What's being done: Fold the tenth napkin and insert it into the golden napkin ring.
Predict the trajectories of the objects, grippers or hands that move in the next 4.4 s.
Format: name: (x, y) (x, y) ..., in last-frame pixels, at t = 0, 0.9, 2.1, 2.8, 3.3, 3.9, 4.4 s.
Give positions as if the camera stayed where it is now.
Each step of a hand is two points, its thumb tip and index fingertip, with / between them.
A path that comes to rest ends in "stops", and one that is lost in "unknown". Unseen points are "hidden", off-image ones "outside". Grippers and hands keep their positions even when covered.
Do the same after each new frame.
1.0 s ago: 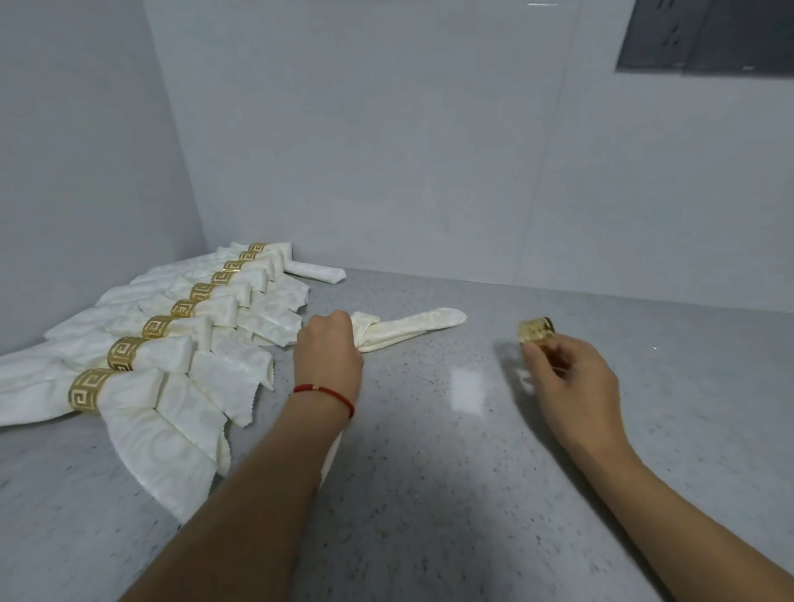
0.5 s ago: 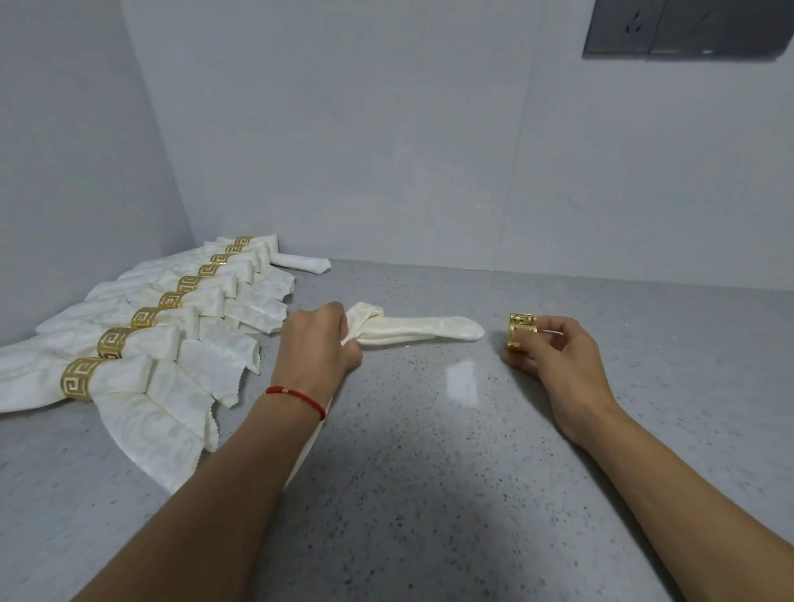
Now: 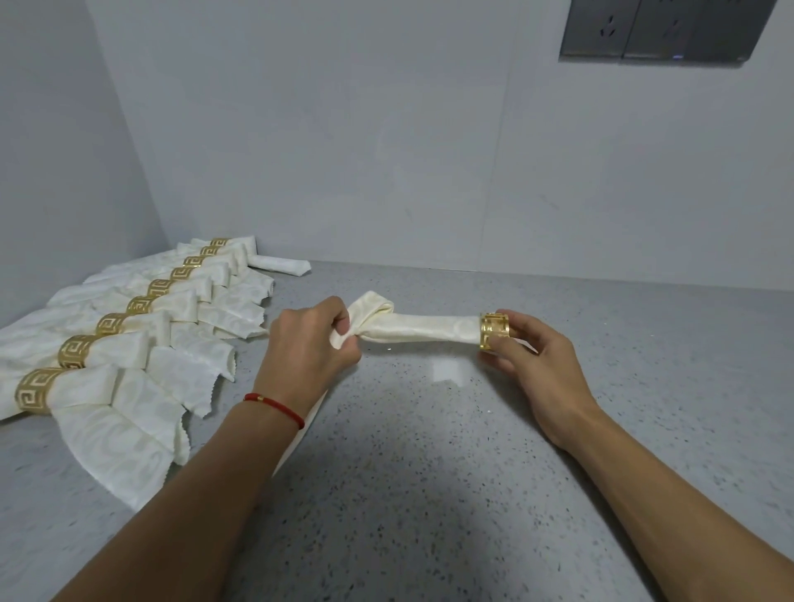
white cloth napkin: (371, 319) (395, 328) (434, 368) (438, 388) (437, 369) (421, 365) (419, 375)
golden patterned napkin ring: (494, 331) (465, 357) (464, 360) (465, 380) (464, 358) (446, 357) (442, 367)
left hand: (349, 338)/(338, 331) (375, 343)/(383, 327) (407, 383)/(430, 371) (441, 390)/(450, 390) (432, 382)/(453, 369) (418, 375)/(433, 323) (455, 387)/(450, 374)
right hand: (490, 341)/(496, 311) (461, 370)/(466, 337) (464, 386)/(462, 340) (470, 396)/(463, 357) (468, 384)/(467, 344) (463, 352)/(454, 355) (453, 363)/(451, 369)

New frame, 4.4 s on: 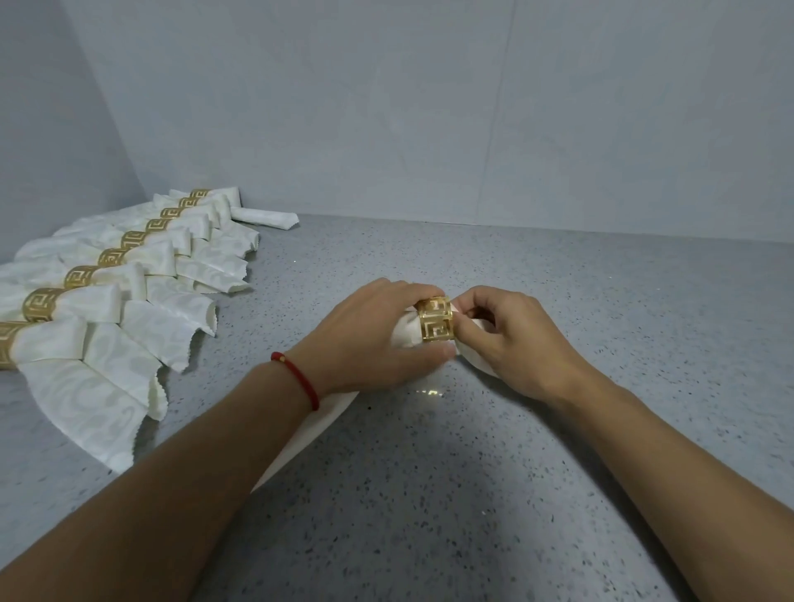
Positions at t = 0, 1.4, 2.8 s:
white cloth napkin: (411, 328) (401, 304) (31, 387)
golden patterned napkin ring: (435, 319) (421, 306) outside
left hand: (449, 339)/(444, 326) (392, 323)/(399, 279) outside
right hand: (448, 315)/(445, 322) (447, 308)/(468, 271) (4, 371)/(90, 358)

